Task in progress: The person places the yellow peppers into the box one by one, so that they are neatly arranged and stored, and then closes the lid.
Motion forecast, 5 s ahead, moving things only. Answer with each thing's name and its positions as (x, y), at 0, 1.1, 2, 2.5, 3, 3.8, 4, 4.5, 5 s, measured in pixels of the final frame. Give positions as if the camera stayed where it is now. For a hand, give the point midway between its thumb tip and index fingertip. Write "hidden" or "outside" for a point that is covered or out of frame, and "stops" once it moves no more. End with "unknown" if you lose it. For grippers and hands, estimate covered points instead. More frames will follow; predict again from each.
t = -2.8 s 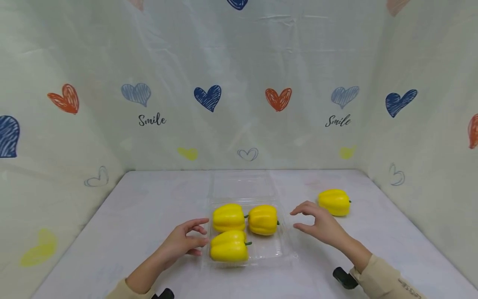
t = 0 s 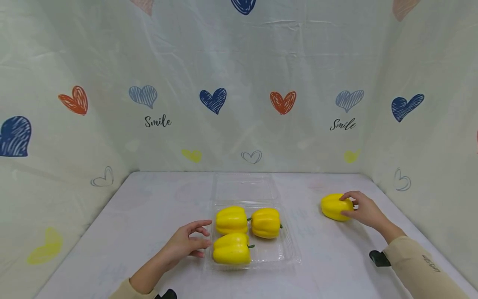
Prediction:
yellow bell pepper: (337, 208) (323, 213) (304, 213) (293, 219) (281, 227) (273, 241) (274, 243) (272, 246) (271, 246)
right hand: (342, 209) (326, 214) (309, 216) (297, 224) (285, 231) (276, 248) stops

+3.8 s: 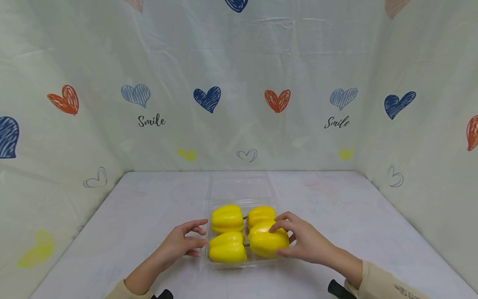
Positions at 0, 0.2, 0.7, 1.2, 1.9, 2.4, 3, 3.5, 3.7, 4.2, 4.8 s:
left hand: (204, 233) (205, 233) (205, 233) (205, 233) (202, 219) (203, 203) (208, 198) (207, 195) (206, 197) (200, 203) (202, 236)
right hand: (272, 247) (271, 249) (270, 249) (269, 248) (277, 218) (276, 205) (272, 198) (275, 190) (276, 188) (288, 203) (291, 230)

